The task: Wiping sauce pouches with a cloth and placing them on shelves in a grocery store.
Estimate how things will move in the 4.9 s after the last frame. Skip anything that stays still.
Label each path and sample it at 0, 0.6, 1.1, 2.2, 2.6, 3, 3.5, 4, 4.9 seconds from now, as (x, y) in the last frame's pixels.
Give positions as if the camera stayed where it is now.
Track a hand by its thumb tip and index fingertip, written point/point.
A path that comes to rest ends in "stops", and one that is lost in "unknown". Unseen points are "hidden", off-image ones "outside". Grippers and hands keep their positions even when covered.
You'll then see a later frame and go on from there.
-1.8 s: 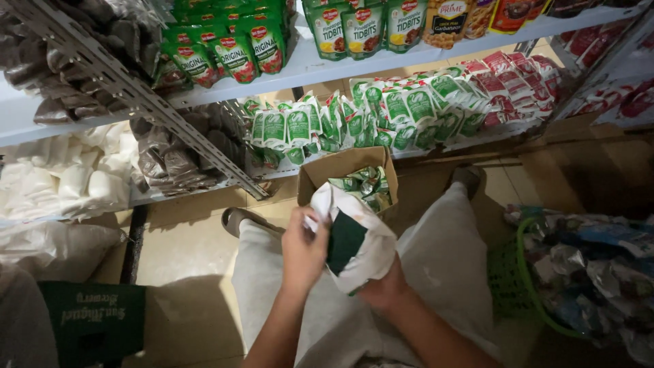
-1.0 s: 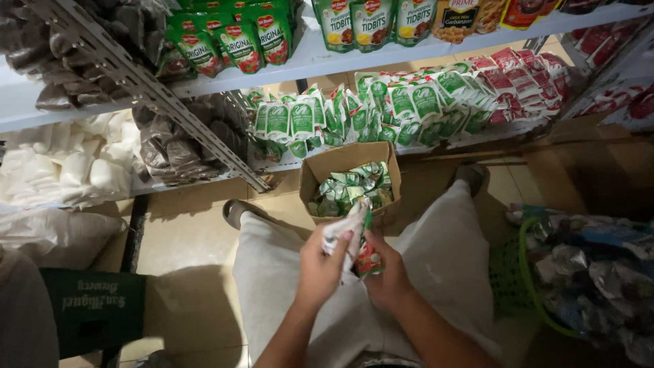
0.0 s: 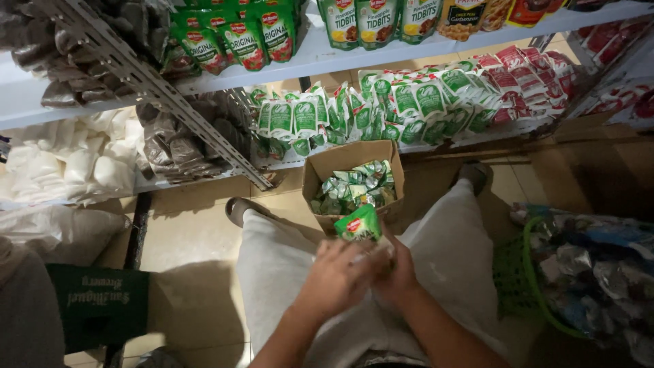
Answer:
white wiping cloth: (368, 256) (347, 249) (366, 255) (335, 224) (344, 244) (368, 261) (350, 243) (333, 219) (355, 251)
green Del Monte Original tomato sauce pouch: (363, 235) (360, 234) (364, 237) (379, 237) (377, 240) (378, 234) (382, 237) (371, 240) (362, 235)
left hand: (368, 269)/(381, 247) (380, 272)/(388, 248) (388, 275)/(395, 252) (351, 220)/(346, 206) (364, 247)/(359, 230) (381, 267)/(383, 250) (370, 243)/(366, 228) (350, 221)/(347, 207) (384, 266)/(388, 249)
right hand: (386, 229)/(361, 231) (381, 238)/(360, 228) (386, 239)/(365, 233) (405, 218)/(372, 216) (396, 221)/(368, 222) (403, 218)/(372, 218) (402, 218)/(371, 217) (393, 220)/(365, 221) (375, 243)/(361, 233)

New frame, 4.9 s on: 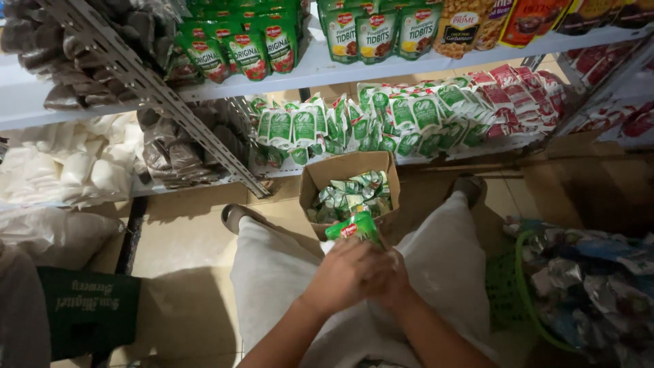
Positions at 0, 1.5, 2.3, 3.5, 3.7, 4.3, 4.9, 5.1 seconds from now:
white wiping cloth: (353, 256) (336, 218) (335, 234) (329, 230) (348, 249) (357, 252) (345, 289) (344, 271)
green Del Monte Original tomato sauce pouch: (360, 240) (365, 248) (370, 242) (362, 245) (372, 244) (363, 239) (368, 241) (379, 238)
left hand: (380, 271)/(385, 254) (362, 221)/(360, 212) (356, 229)/(353, 218) (349, 230)/(347, 218) (363, 250)/(363, 238) (371, 250)/(366, 237) (344, 252)/(346, 247) (348, 248)/(346, 242)
right hand: (372, 248)/(359, 238) (381, 230)/(360, 226) (389, 227)/(366, 221) (381, 229)/(359, 229) (383, 228)/(358, 228) (377, 233)/(354, 228) (397, 224)/(381, 214) (401, 226)/(383, 219)

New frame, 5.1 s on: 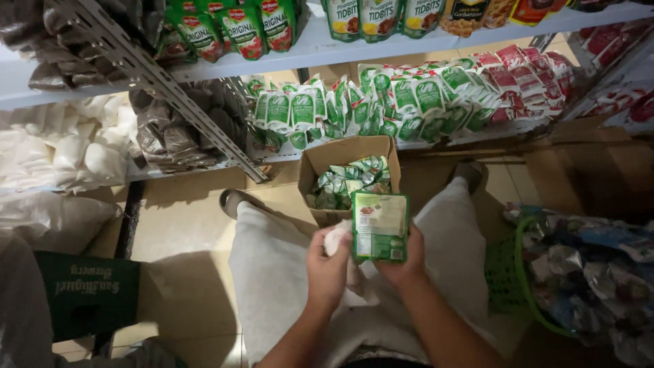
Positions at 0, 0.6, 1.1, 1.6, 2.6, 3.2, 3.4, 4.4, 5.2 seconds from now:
white wiping cloth: (344, 261) (355, 247) (342, 237) (335, 219) (330, 224) (337, 231) (336, 214) (345, 250) (359, 251)
green Del Monte Original tomato sauce pouch: (380, 227) (373, 228) (373, 232) (370, 235) (372, 235) (365, 226) (368, 236) (372, 231) (361, 231)
left hand: (349, 237)/(346, 231) (374, 245)/(369, 231) (362, 230)/(360, 218) (362, 221)/(358, 210) (375, 241)/(377, 227) (381, 253)/(384, 240) (362, 211)/(358, 200) (360, 240)/(358, 229) (386, 262)/(388, 243)
right hand: (402, 215)/(385, 208) (393, 224)/(369, 220) (397, 211)/(366, 211) (400, 211)/(363, 211) (392, 214)/(363, 217) (382, 236)/(365, 227) (384, 227)/(365, 223) (396, 214)/(369, 213) (388, 227)/(357, 223)

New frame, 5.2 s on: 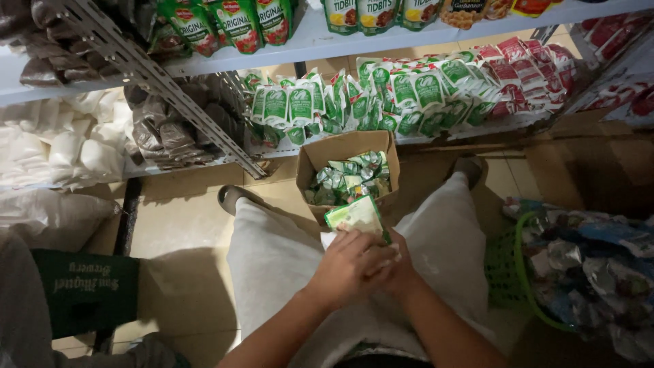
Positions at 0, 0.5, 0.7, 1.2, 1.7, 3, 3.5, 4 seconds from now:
white wiping cloth: (358, 250) (344, 236) (349, 254) (347, 243) (338, 223) (339, 238) (345, 232) (332, 210)
green Del Monte Original tomato sauce pouch: (360, 229) (371, 230) (369, 227) (369, 230) (372, 236) (375, 214) (370, 216) (363, 240)
left hand: (385, 261)/(387, 242) (364, 231)/(362, 217) (370, 258)/(372, 245) (366, 236)/(363, 224) (365, 224)/(365, 211) (347, 224)/(346, 217) (376, 244)/(379, 225) (363, 214)/(363, 203)
right hand: (386, 225)/(356, 221) (396, 210)/(366, 210) (395, 210)/(362, 212) (392, 210)/(360, 211) (375, 231)/(363, 218) (415, 202)/(378, 196) (410, 202)/(371, 204) (396, 206)/(354, 208)

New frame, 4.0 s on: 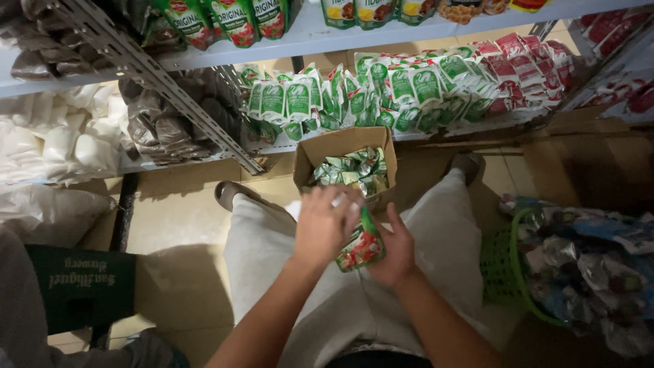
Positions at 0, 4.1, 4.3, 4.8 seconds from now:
white wiping cloth: (329, 208) (290, 203) (304, 203) (314, 208)
green Del Monte pineapple tidbits pouch: hidden (341, 152) (341, 152) (359, 178)
left hand: (359, 211)/(359, 200) (278, 193)/(297, 193) (290, 186)/(307, 188) (302, 193)/(318, 198)
right hand: (392, 204)/(352, 206) (384, 112)/(383, 107) (383, 146)/(381, 147) (361, 180)/(378, 170)

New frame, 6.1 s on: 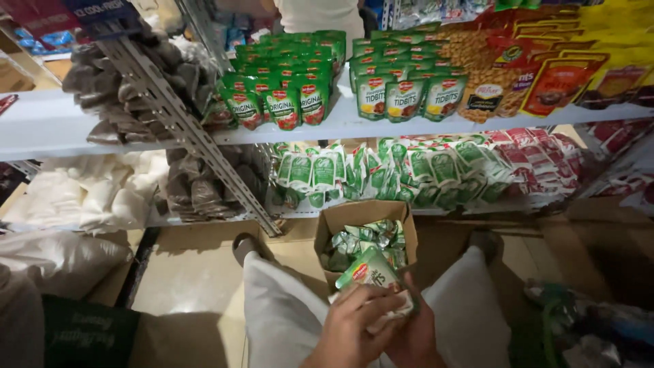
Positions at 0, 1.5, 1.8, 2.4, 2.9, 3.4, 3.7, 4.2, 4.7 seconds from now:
white wiping cloth: (380, 312) (369, 330) (354, 314) (369, 332) (370, 317) (361, 303) (360, 306) (359, 318) (356, 320)
green Del Monte pineapple tidbits pouch: (376, 281) (380, 306) (388, 313) (380, 306) (392, 307) (385, 315) stops
left hand: (387, 315)/(390, 294) (385, 340)/(391, 317) (372, 317)/(372, 296) (380, 333)/(384, 306) (389, 323)/(396, 298) (381, 311)/(383, 293) (380, 318)/(386, 299) (378, 324)/(386, 306) (379, 329)/(386, 311)
right hand: (407, 280)/(387, 282) (419, 296)/(401, 305) (416, 293)/(382, 285) (405, 294)/(376, 298) (404, 301)/(385, 292) (400, 293)/(377, 284) (405, 292)/(380, 294) (413, 290)/(376, 292) (417, 287)/(376, 287)

